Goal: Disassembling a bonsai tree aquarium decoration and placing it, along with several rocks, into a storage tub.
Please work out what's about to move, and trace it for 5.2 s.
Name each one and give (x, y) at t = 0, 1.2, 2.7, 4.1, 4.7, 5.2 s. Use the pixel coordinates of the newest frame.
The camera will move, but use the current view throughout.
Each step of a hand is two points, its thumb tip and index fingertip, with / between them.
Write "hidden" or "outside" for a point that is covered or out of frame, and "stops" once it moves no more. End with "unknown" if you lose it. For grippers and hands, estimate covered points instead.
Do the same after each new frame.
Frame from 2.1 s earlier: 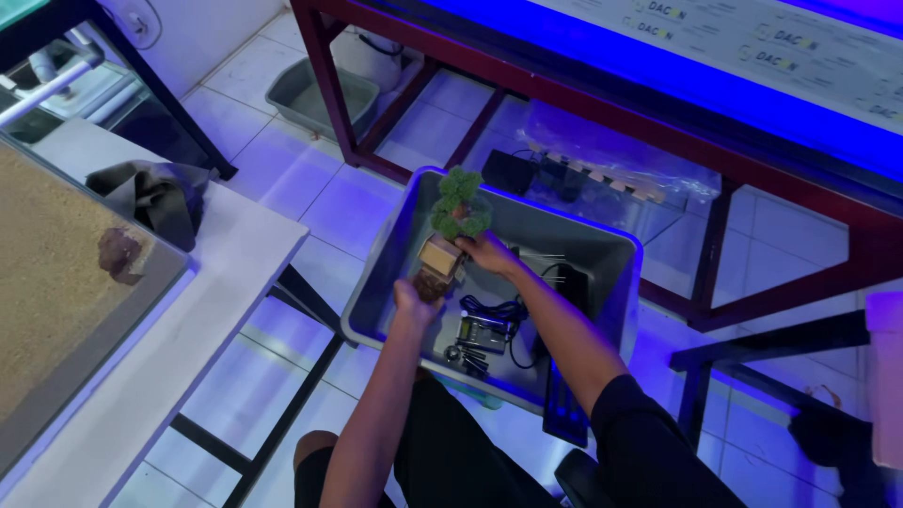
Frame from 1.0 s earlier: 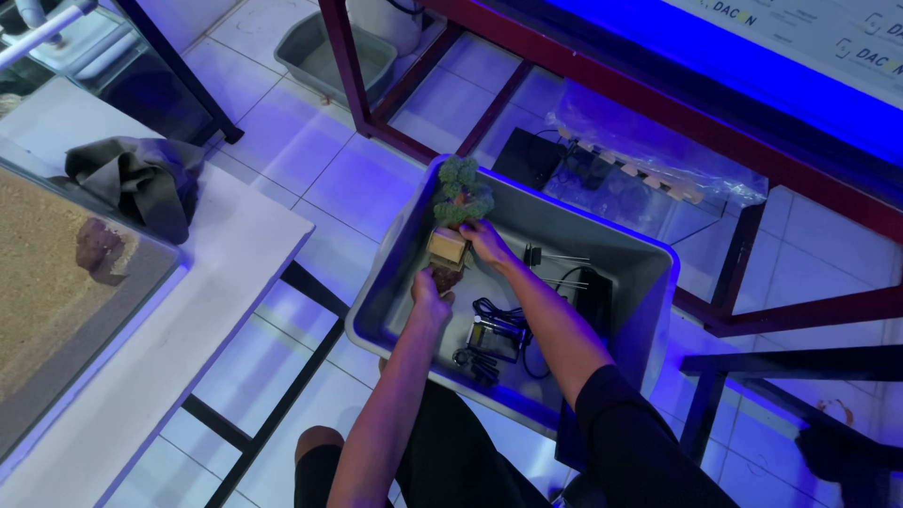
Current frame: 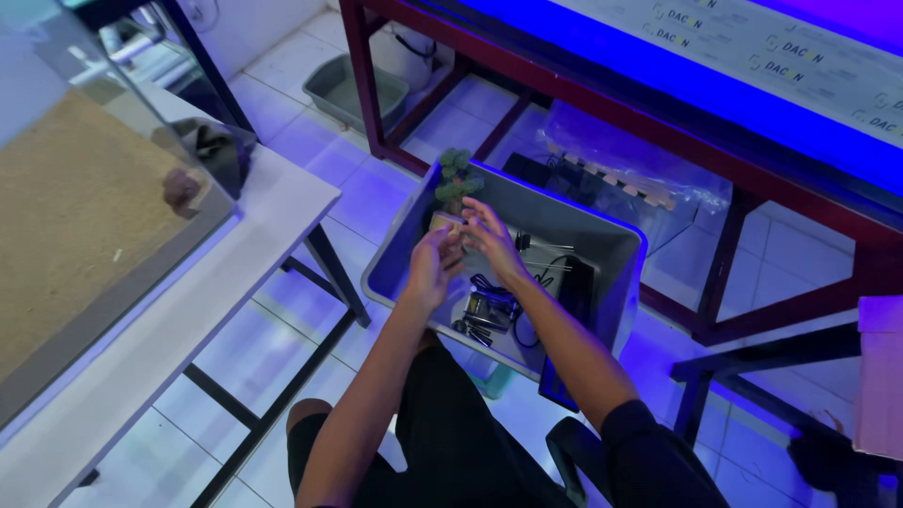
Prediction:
left hand: (446, 227)/(452, 228) outside outside outside outside outside
right hand: (469, 217)/(465, 199) outside/(23, 498) outside outside outside outside

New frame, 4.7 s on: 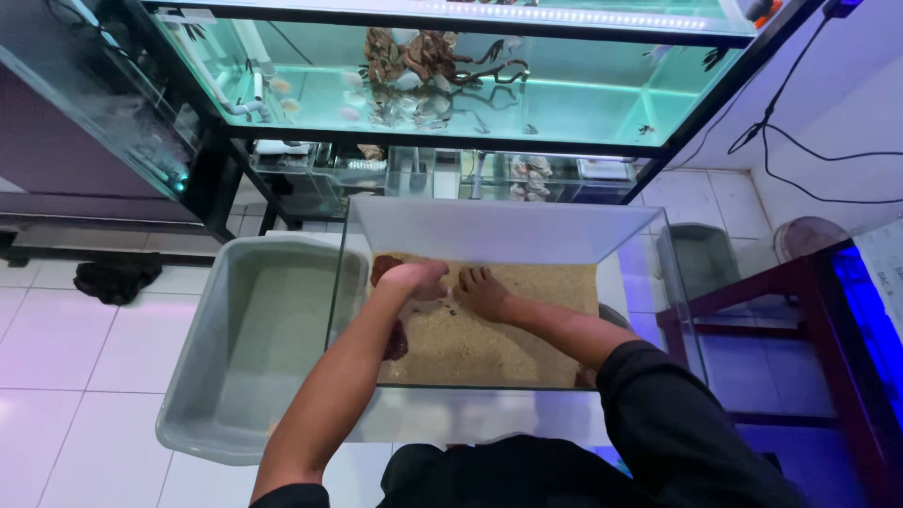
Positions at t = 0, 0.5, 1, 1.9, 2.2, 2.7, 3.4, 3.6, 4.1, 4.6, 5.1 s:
large reddish-brown lava rock: (471, 285) (468, 289) (465, 300) (499, 277) (500, 276) (492, 268) (481, 267) (491, 279) (491, 269) (494, 261) (486, 257)
left hand: (449, 292)/(448, 273) (451, 289)/(446, 274) (443, 261)/(431, 233) (493, 248)/(494, 244) (476, 229)/(491, 247) (481, 229)/(508, 237) (470, 225)/(500, 241) (485, 232)/(501, 237) (486, 229)/(499, 237) (482, 224)/(507, 235) (459, 214)/(492, 227)
right hand: (470, 302)/(461, 288) (480, 310)/(463, 291) (467, 332)/(450, 284) (496, 308)/(503, 244) (493, 309)/(503, 246) (491, 303)/(481, 263) (503, 291)/(500, 279) (490, 303)/(481, 255) (494, 306)/(485, 256) (507, 299)/(509, 290) (515, 296)/(494, 270)

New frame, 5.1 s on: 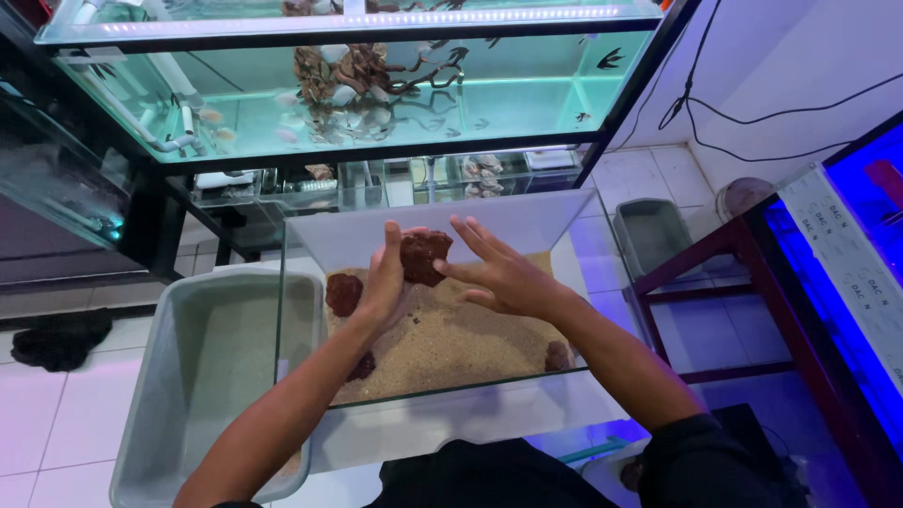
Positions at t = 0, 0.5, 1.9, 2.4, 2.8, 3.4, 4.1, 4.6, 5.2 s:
large reddish-brown lava rock: (425, 257) (454, 274) (479, 275) (478, 277) (478, 278) (471, 280) (455, 261) (455, 266) (444, 255)
left hand: (389, 219)/(428, 228) (474, 287)/(453, 225) (461, 305)/(469, 237) (464, 301)/(476, 237) (456, 297)/(471, 245) (451, 248)/(476, 240) (458, 278)/(458, 231) (469, 302)/(461, 233) (472, 286)/(443, 221)
right hand: (462, 292)/(435, 269) (448, 299)/(440, 252) (480, 282)/(462, 273) (479, 283)/(460, 278) (481, 287)/(460, 278) (475, 282)/(464, 272) (476, 257)/(465, 257) (478, 260)/(468, 280) (463, 273)/(454, 219)

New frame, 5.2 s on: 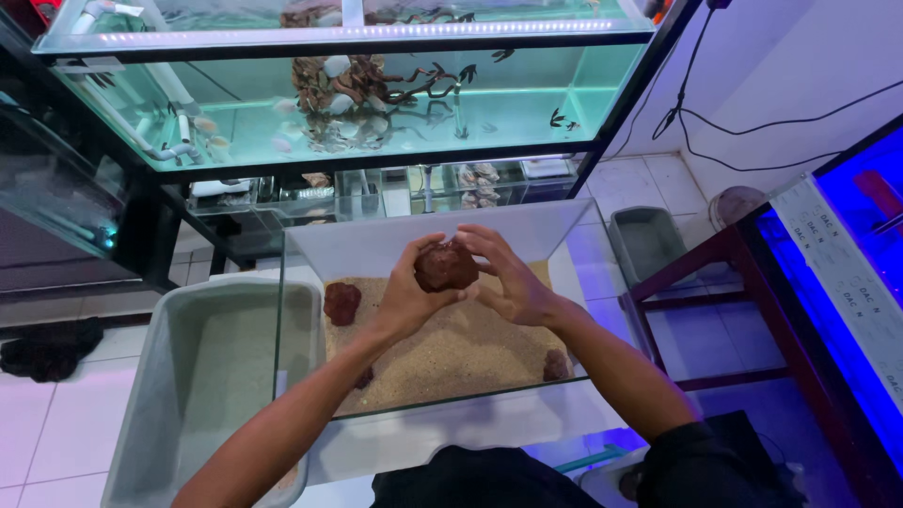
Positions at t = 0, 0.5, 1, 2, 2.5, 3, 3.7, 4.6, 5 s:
large reddish-brown lava rock: (446, 267) (469, 264) (447, 276) (433, 265) (436, 270) (446, 279) (434, 267) (482, 284) (437, 301)
left hand: (473, 297)/(444, 232) (443, 273)/(439, 228) (427, 250)/(435, 242) (433, 258)/(433, 230) (441, 273)/(441, 233) (452, 292)/(452, 242) (447, 282)/(434, 226) (430, 256)/(436, 247) (416, 312)/(417, 284)
right hand: (465, 285)/(456, 231) (464, 284)/(468, 240) (459, 300)/(452, 248) (469, 276)/(464, 220) (469, 291)/(456, 247) (463, 319)/(441, 266) (475, 299)/(466, 254) (511, 264)/(479, 254) (460, 276)/(429, 271)

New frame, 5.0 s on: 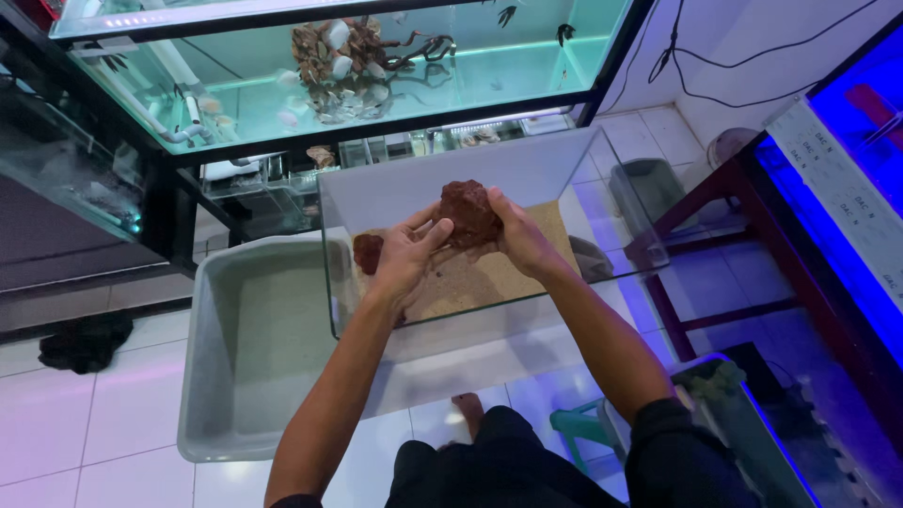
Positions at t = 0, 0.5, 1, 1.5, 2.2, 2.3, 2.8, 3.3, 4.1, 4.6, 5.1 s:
large reddish-brown lava rock: (470, 213) (457, 256) (479, 326) (484, 383) (501, 435) (503, 433) (570, 427) (668, 444) (689, 437) (651, 410) (638, 405)
left hand: (454, 220)/(450, 201) (439, 269)/(429, 241) (464, 351)/(452, 316) (475, 408)/(465, 380) (490, 464)/(485, 436) (492, 463)/(487, 437) (563, 452)/(559, 424) (663, 456)/(665, 434) (684, 434)/(683, 421) (656, 406)/(643, 403) (650, 400)/(638, 399)
right hand: (490, 185)/(458, 192) (472, 254)/(466, 222) (502, 338)/(487, 294) (509, 398)/(488, 361) (523, 455)/(510, 416) (526, 453)/(512, 413) (595, 450)/(590, 413) (689, 471)/(696, 442) (677, 452)/(709, 435) (649, 430)/(671, 407) (637, 418)/(656, 396)

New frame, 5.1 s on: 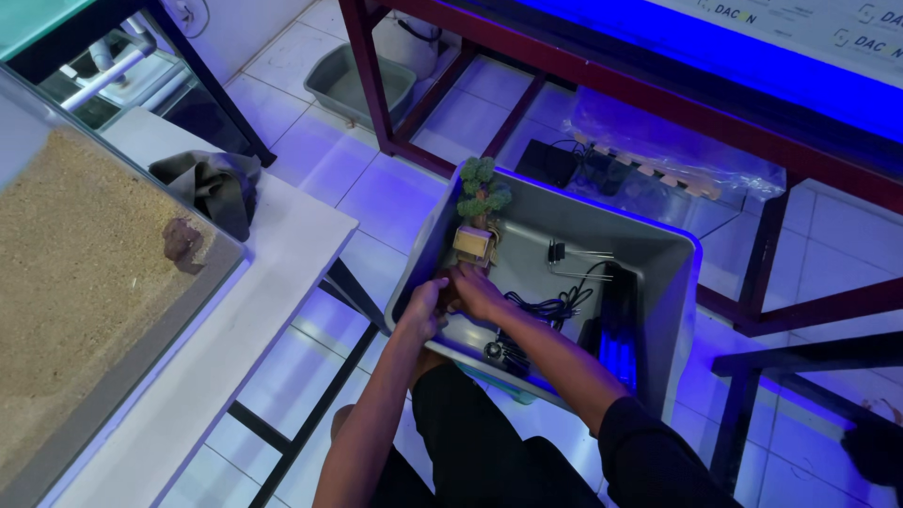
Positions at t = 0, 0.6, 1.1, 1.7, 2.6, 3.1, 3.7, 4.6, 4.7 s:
left hand: (447, 279)/(443, 286) (446, 274)/(442, 284) (457, 268)/(460, 270) (384, 299)/(392, 282) outside outside outside unknown
right hand: (449, 309)/(448, 268) (449, 311)/(446, 268) (450, 298)/(460, 257) (442, 299)/(435, 268) outside outside outside unknown

